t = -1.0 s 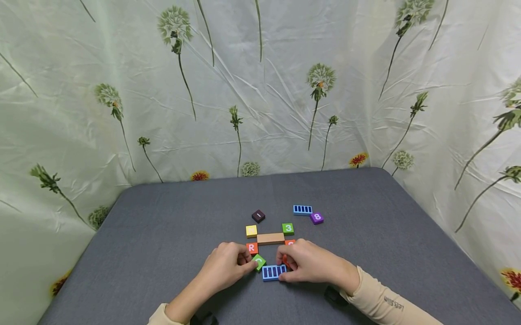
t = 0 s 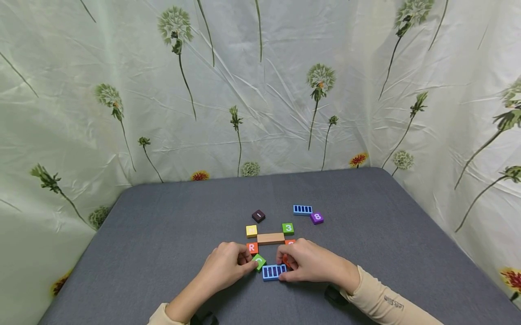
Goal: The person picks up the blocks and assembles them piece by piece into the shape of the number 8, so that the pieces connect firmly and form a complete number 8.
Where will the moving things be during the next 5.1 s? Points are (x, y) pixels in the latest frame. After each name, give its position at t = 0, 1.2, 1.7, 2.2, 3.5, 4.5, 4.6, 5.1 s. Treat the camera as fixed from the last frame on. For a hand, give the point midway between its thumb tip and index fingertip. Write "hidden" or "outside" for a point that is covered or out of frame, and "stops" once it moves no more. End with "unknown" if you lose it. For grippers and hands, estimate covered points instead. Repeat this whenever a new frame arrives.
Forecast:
left hand: (252, 268) (237, 239) (239, 229) (244, 229) (246, 233) stops
right hand: (278, 275) (282, 227) (273, 209) (265, 207) (259, 214) (258, 216) stops

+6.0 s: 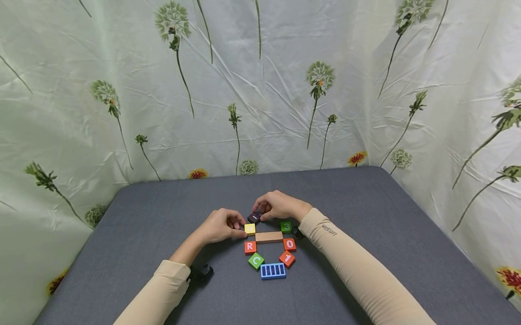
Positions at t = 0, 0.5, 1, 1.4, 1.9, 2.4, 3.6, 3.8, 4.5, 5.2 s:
purple number 8 tile: hidden hidden (315, 216) (315, 216) (315, 217) (315, 216) (315, 216) (315, 218) (314, 219) (300, 210)
right hand: (255, 217) (259, 212) (279, 205) (296, 208) (309, 213) (313, 216) (313, 219) (312, 221) (315, 221) (301, 212)

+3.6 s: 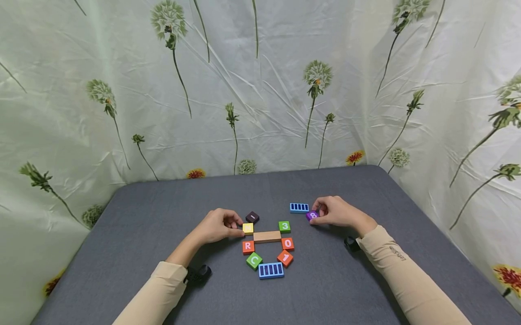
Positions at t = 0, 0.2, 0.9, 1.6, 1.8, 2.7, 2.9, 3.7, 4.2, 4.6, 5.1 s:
purple number 8 tile: (313, 216) (313, 218) (312, 218) (298, 209) (291, 207) (278, 213) stops
right hand: (311, 219) (311, 220) (313, 220) (299, 212) (293, 210) (277, 214) (276, 214) (276, 215) (276, 216) (275, 216) (269, 215)

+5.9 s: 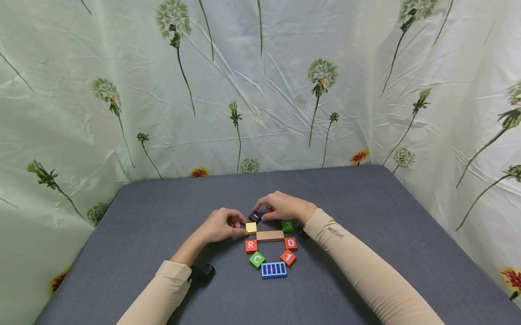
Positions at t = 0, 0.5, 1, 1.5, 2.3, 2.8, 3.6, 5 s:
blue slotted rectangular block: hidden hidden hidden hidden (303, 207) (303, 207) (299, 204) (269, 205)
right hand: (256, 217) (255, 216) (258, 212) (275, 207) (299, 207) (305, 210) (302, 206) (270, 206)

